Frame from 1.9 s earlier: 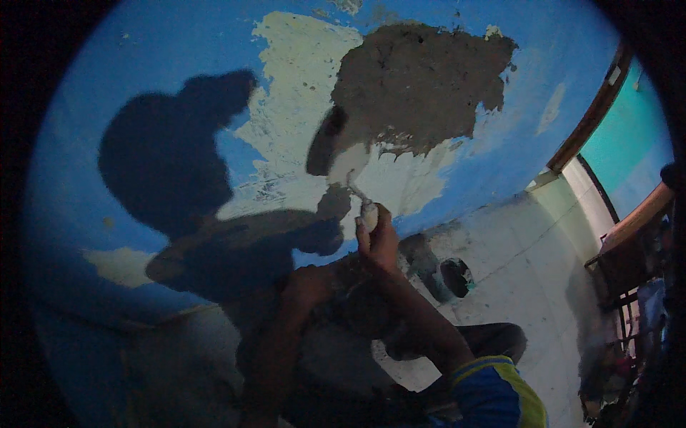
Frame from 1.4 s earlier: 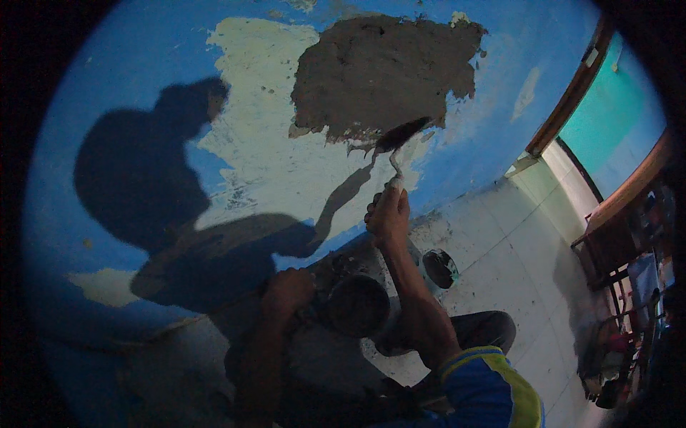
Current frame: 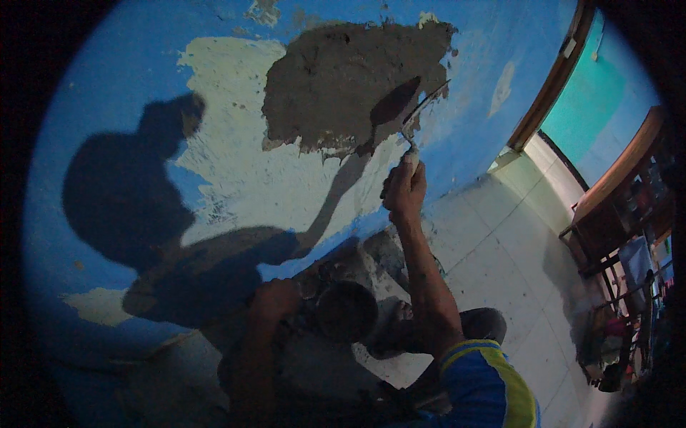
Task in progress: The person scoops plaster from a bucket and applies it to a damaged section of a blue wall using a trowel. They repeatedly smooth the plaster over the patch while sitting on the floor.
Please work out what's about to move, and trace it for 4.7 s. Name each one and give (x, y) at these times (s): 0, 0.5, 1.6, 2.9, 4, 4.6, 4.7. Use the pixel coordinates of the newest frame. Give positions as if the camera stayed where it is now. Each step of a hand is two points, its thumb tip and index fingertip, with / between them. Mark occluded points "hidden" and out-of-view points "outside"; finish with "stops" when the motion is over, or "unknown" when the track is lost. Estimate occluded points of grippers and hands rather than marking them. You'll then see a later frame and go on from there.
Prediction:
pointed metal trowel with pale handle: (411, 128) (413, 119) (385, 126) (431, 101) (428, 104) (377, 331) (368, 321)
left hand: (292, 296)/(287, 298) (292, 297)/(287, 300) (302, 295)/(298, 295) (302, 294)/(294, 293) (305, 291)/(296, 289) (313, 293)/(302, 287) (313, 289)/(303, 284)
right hand: (407, 159)/(400, 161) (423, 149)/(435, 139) (385, 160)/(395, 162) (431, 130)/(417, 137) (437, 139)/(417, 147) (399, 329)/(401, 318) (394, 323)/(396, 311)

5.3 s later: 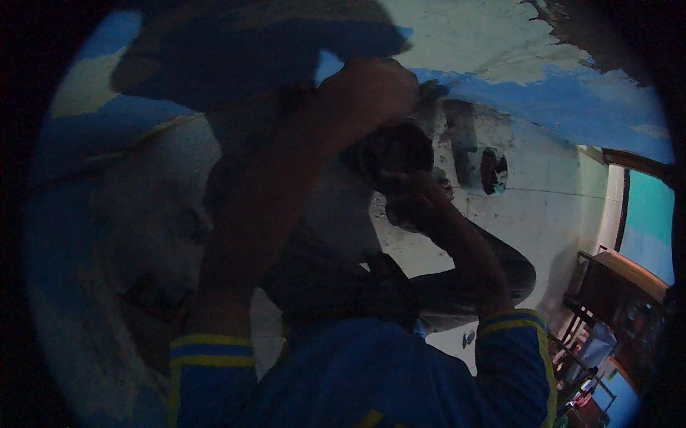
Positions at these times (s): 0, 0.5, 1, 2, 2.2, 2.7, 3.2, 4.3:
pointed metal trowel with pale handle: (396, 174) (393, 169) (448, 165) outside outside outside hidden (419, 204)
flat metal putty knife: hidden hidden (381, 60) (362, 63) (364, 70) (366, 70) (377, 69) hidden
left hand: (399, 91)/(383, 78) (392, 84)/(376, 71) (347, 68)/(330, 59) (346, 76)/(325, 73) (350, 81)/(326, 81) (350, 83)/(333, 80) (363, 81)/(341, 79) (384, 101)/(368, 96)
right hand: (397, 202)/(394, 190) (410, 213)/(407, 197) (456, 202)/(436, 201) (490, 7)/(529, 7) (470, 45)/(502, 34) (566, 54)/(588, 44) unknown

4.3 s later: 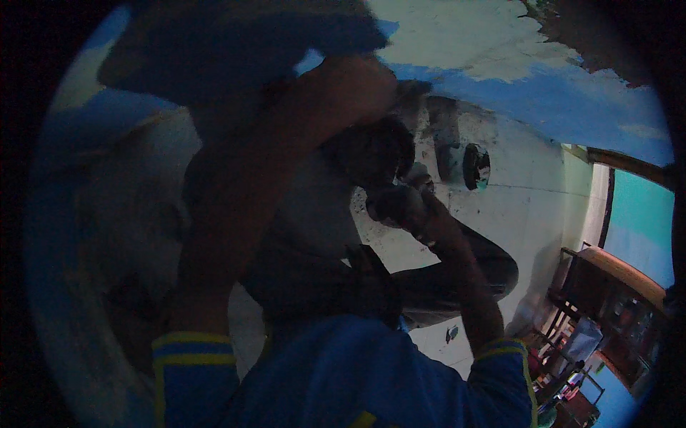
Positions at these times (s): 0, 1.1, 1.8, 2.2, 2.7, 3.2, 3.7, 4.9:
pointed metal trowel with pale handle: (398, 201) (383, 172) (415, 182) (599, 75) hidden hidden hidden (501, 19)
flat metal putty knife: hidden hidden (398, 56) (367, 42) (359, 37) (353, 48) (360, 53) hidden
left hand: (362, 97)/(346, 92) (375, 88)/(358, 84) (364, 61)/(344, 56) (345, 53)/(324, 51) (341, 45)/(318, 45) (333, 60)/(315, 59) (337, 69)/(318, 65) (341, 70)/(324, 68)
right hand: (405, 207)/(412, 191) (384, 197)/(378, 190) (430, 214)/(423, 208) (561, 110)/(548, 93) unknown

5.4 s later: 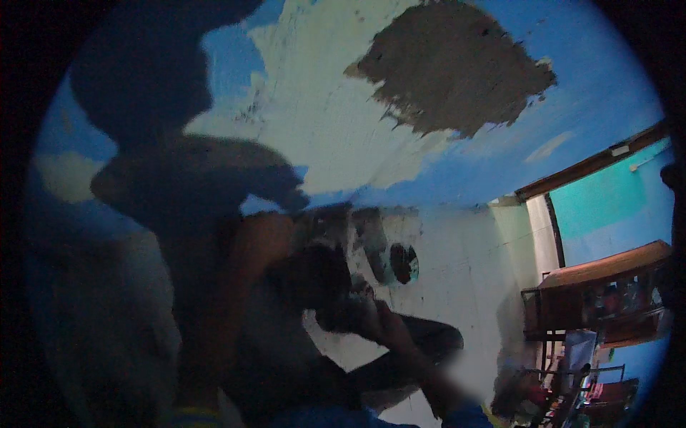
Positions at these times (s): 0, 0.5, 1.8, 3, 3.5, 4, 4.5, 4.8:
pointed metal trowel with pale handle: (345, 310) (338, 288) (305, 287) (463, 120) (423, 48) (348, 21) (411, 140) (377, 273)
left hand: (268, 243)/(260, 239) (281, 248)/(276, 243) (288, 232)/(287, 226) (268, 222)/(252, 222) (259, 220)/(248, 214) (272, 222)/(260, 218) (278, 222)/(263, 218) (281, 231)/(267, 226)
right hand: (367, 314)/(369, 307) (355, 292)/(362, 284) (315, 301)/(315, 295) (416, 171)/(421, 157) (371, 90)/(402, 100) (312, 104)/(358, 96) (388, 198)/(404, 188) (378, 305)/(382, 291)

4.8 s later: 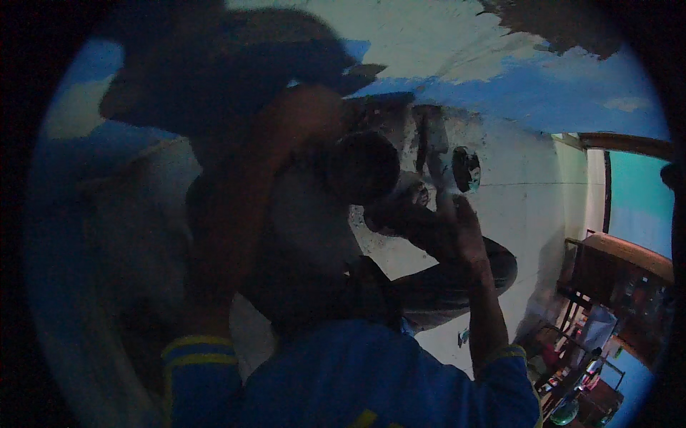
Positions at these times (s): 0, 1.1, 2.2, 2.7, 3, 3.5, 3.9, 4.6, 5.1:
pointed metal trowel with pale handle: (441, 171) (381, 194) (405, 205) (544, 60) outside outside (512, 8) outside (556, 26)
flat metal putty knife: hidden hidden (352, 83) (326, 106) (321, 98) (330, 101) (333, 103) (338, 103) (341, 103)
left hand: (332, 109)/(315, 106) (354, 115)/(338, 107) (340, 106)/(324, 101) (312, 115)/(294, 113) (304, 111)/(285, 112) (309, 114)/(290, 111) (310, 113)/(295, 114) (324, 113)/(301, 115) (327, 117)/(306, 115)
right hand: (438, 208)/(444, 194) (394, 198)/(393, 190) (442, 220)/(422, 211) (501, 122)/(503, 98) (480, 29)/(509, 39) (422, 76)/(457, 63) (507, 66)/(532, 62) (503, 48)/(531, 44) (524, 66)/(552, 71)

